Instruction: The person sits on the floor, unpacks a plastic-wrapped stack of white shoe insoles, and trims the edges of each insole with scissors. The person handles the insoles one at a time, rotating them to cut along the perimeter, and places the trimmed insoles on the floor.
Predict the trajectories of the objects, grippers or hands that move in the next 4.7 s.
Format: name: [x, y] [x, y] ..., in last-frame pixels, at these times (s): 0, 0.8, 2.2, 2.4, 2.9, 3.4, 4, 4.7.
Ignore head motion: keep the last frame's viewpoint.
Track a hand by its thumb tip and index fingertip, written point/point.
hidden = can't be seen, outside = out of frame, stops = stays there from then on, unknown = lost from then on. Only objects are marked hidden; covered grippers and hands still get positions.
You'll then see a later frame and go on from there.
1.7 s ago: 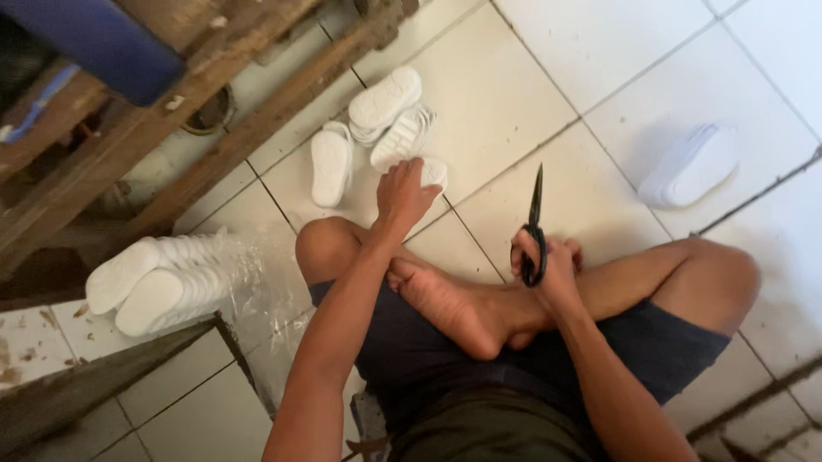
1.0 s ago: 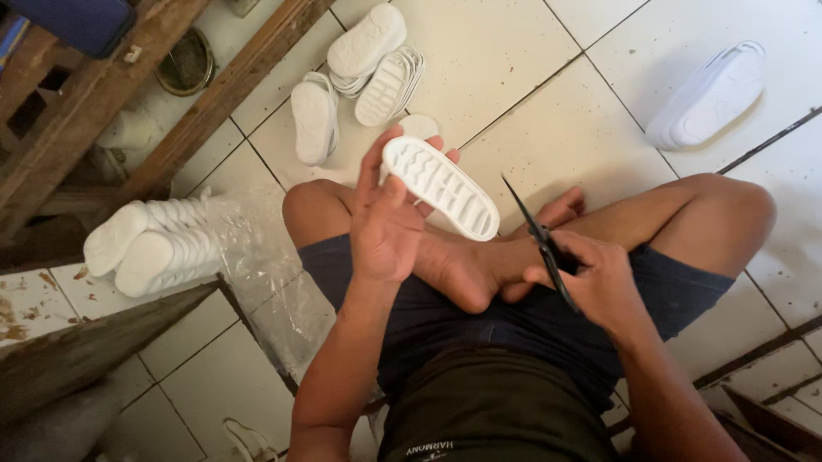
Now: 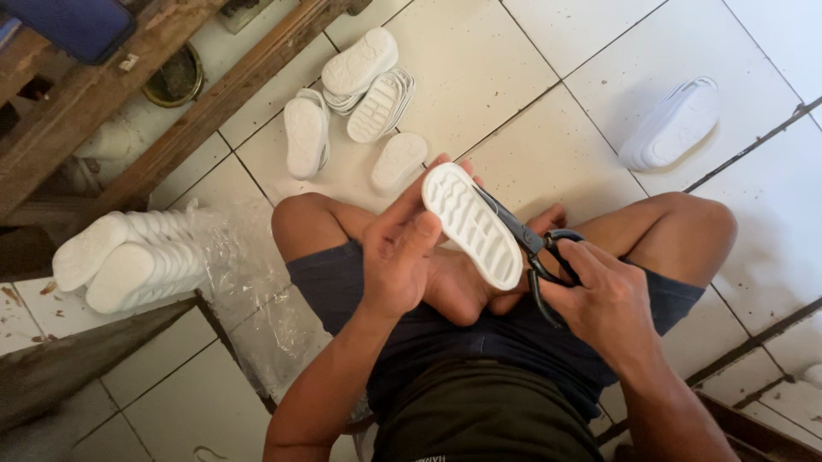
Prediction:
black scissors: [532, 243] [546, 245] [527, 228] [538, 247] [547, 252] [525, 249] [514, 242] [528, 243]
white shoe insole: [471, 226] [463, 279] [411, 220] [384, 212] [418, 216] [463, 239] [459, 232] [470, 277]
left hand: [433, 216]/[444, 163] [438, 232]/[480, 240] [462, 264]/[437, 184] [443, 260]/[402, 167] [458, 277]/[442, 185] [482, 303]/[484, 209] [430, 232]/[425, 174] [424, 233]/[450, 206]
right hand: [537, 278]/[557, 246] [541, 275]/[586, 256] [507, 257]/[519, 252] [521, 290]/[556, 244] [539, 290]/[581, 260] [532, 280]/[553, 249] [524, 269]/[540, 240] [545, 264]/[560, 243]

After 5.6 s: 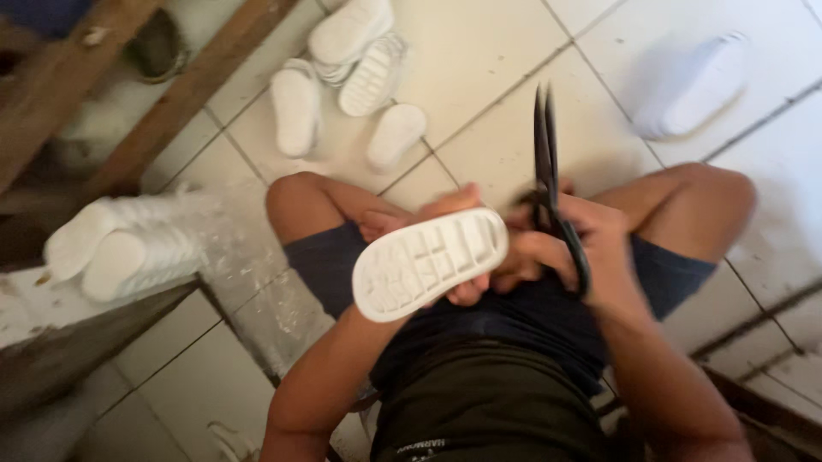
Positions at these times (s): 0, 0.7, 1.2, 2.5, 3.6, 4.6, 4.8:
black scissors: [548, 199] [527, 233] [523, 234] [518, 234] [560, 144] [544, 153] [553, 176]
white shoe insole: [429, 263] [353, 209] [389, 229] [429, 216] [499, 134] [544, 49] [544, 49]
white shoe insole: [396, 135] [396, 135] [396, 135] [396, 135] [396, 135] [480, 181] [491, 209]
left hand: [467, 241]/[482, 207] [435, 221]/[378, 161] [478, 240]/[433, 177] [471, 287]/[454, 195] [446, 136]/[437, 116] [434, 168]/[430, 127] [449, 188]/[442, 123]
right hand: [516, 235]/[519, 218] [510, 279]/[542, 239] [531, 268]/[553, 251] [528, 262]/[542, 235] [531, 162]/[534, 173] [513, 190]/[513, 193] [524, 219]/[523, 219]

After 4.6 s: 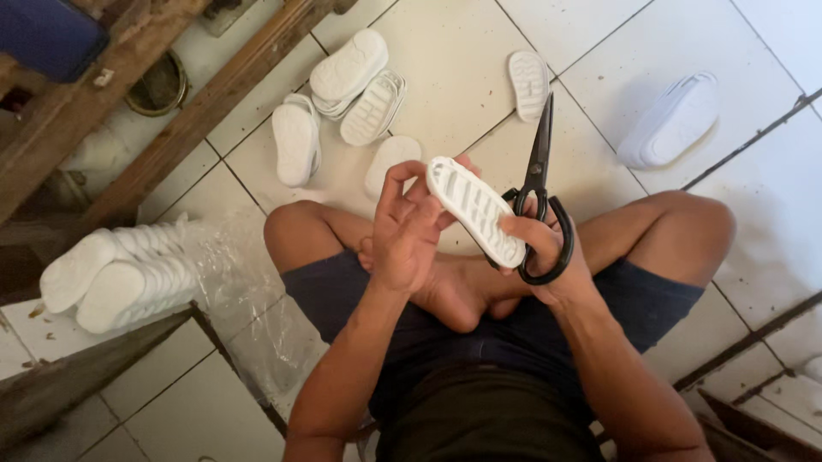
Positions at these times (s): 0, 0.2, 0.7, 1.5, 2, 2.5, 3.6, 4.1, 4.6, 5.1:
black scissors: [536, 184] [544, 206] [540, 271] [523, 253] [524, 253] [536, 266] [535, 265] [522, 260] stops
white shoe insole: [475, 212] [487, 239] [448, 237] [469, 265] [479, 281] [466, 319] [464, 265] [462, 268] [466, 272] [468, 271]
left hand: [431, 200]/[427, 160] [446, 220]/[438, 158] [392, 224]/[398, 159] [435, 248]/[429, 187] [445, 253]/[440, 198] [434, 256]/[466, 229] [429, 256]/[420, 196] [425, 257]/[411, 196] [429, 251]/[415, 194] [430, 250]/[417, 195]
right hand: [507, 218]/[507, 221] [518, 247]/[517, 247] [524, 310]/[561, 275] [531, 280]/[555, 257] [525, 279]/[554, 254] [530, 285]/[575, 283] [535, 291]/[563, 268] [525, 283]/[549, 253] [524, 281]/[544, 256] [524, 284]/[543, 260]

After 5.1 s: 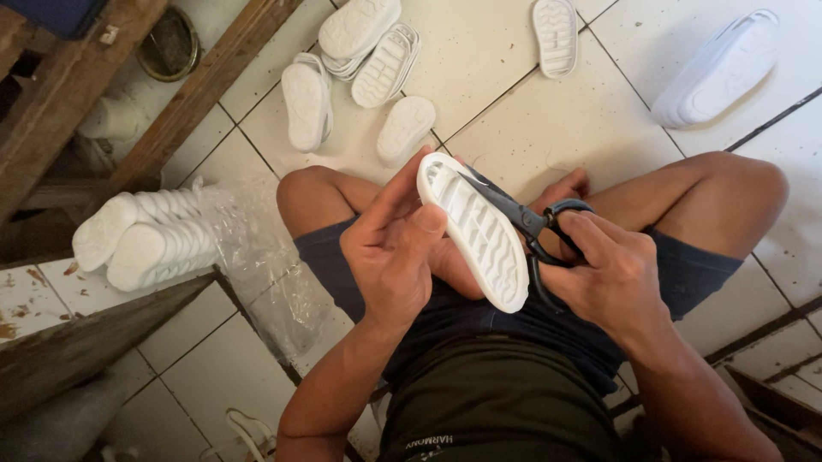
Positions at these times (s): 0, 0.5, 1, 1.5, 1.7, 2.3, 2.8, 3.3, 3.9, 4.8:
black scissors: [532, 225] [532, 227] [535, 229] [569, 159] [536, 224] [548, 233] [550, 245] [537, 242] [575, 186] [553, 228]
white shoe insole: [474, 232] [481, 244] [464, 268] [456, 256] [386, 219] [390, 237] [405, 203] [455, 233] [490, 213] [487, 263]
left hand: [433, 209]/[422, 152] [444, 219]/[434, 169] [422, 213]/[458, 198] [498, 289]/[474, 208] [465, 242]/[410, 164] [459, 251]/[412, 163] [460, 270]/[428, 179] [480, 303]/[482, 223] [464, 272]/[488, 162] [456, 245]/[467, 176]
right hand: [537, 250]/[559, 225] [543, 254]/[562, 231] [543, 255]/[561, 237] [525, 218]/[525, 222] [518, 261]/[532, 237] [532, 273]/[583, 248] [537, 281]/[591, 263] [541, 268]/[570, 242] [534, 243]/[525, 235] [558, 253]/[590, 242]

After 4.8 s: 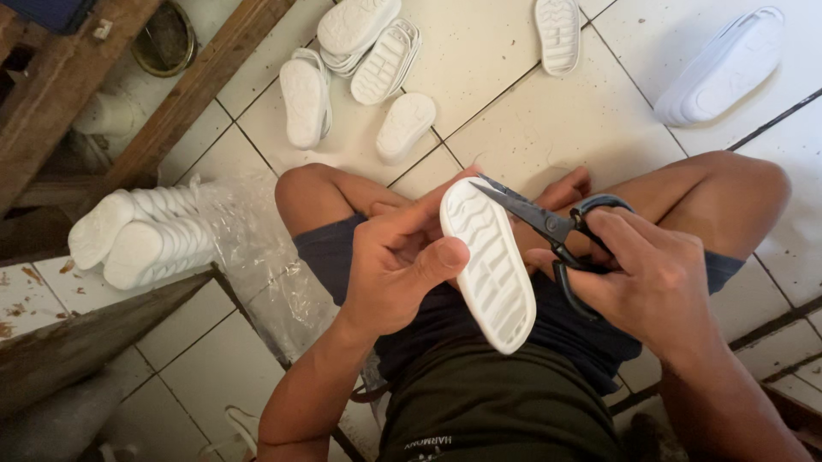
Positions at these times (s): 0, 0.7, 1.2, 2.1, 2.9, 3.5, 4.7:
black scissors: [555, 228] [559, 233] [574, 234] [559, 236] [540, 231] [573, 178] [594, 86]
white shoe insole: [488, 264] [458, 297] [430, 264] [433, 234] [486, 241] [512, 169] [505, 142]
left hand: [457, 247]/[468, 176] [448, 217]/[486, 261] [487, 183]/[518, 263] [485, 277]/[436, 163] [489, 307]/[512, 231] [471, 170]/[477, 155] [447, 152]/[495, 166]
right hand: [559, 253]/[592, 242] [564, 263]/[602, 237] [537, 275]/[552, 247] [542, 278]/[595, 252] [557, 252]/[575, 221] [532, 203]/[534, 202] [557, 133]/[562, 122]

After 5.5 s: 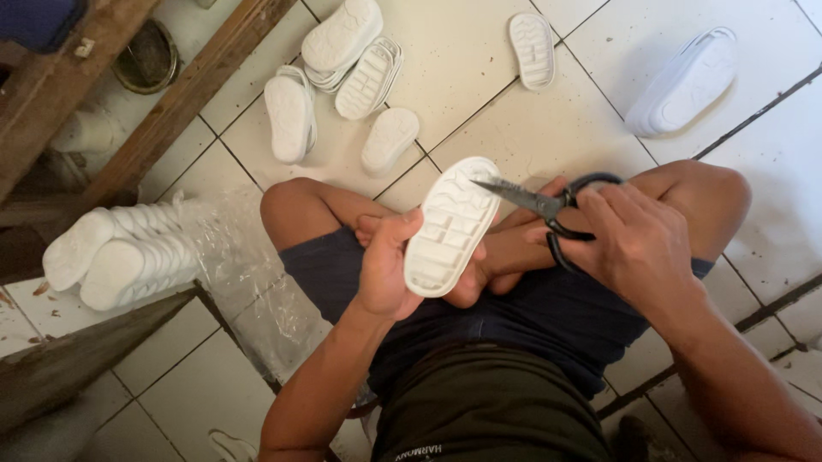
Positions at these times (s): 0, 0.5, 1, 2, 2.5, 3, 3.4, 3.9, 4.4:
black scissors: [547, 208] [548, 167] [534, 139] [517, 219] [519, 202] [535, 212] [536, 188] [524, 227] [538, 234]
white shoe insole: [452, 226] [483, 199] [533, 44] stops
white shoe insole: [389, 139] [389, 139] [392, 131] [446, 206] [454, 228] [436, 261] [427, 263] [362, 210] [391, 234]
left hand: [415, 212]/[476, 205] [417, 157]/[445, 169] [400, 138]/[381, 101] [398, 193]/[413, 138] [401, 192]/[443, 178] [419, 193]/[474, 220] [480, 193]/[516, 245] [435, 259]/[383, 154] [458, 282]/[405, 169]
right hand: [541, 236]/[581, 211] [521, 197]/[532, 202] [516, 147]/[516, 162] [520, 249]/[539, 217] [518, 227]/[550, 214] [535, 241]/[567, 212] [506, 243]/[505, 227] [507, 274]/[535, 223] [521, 269]/[571, 249]

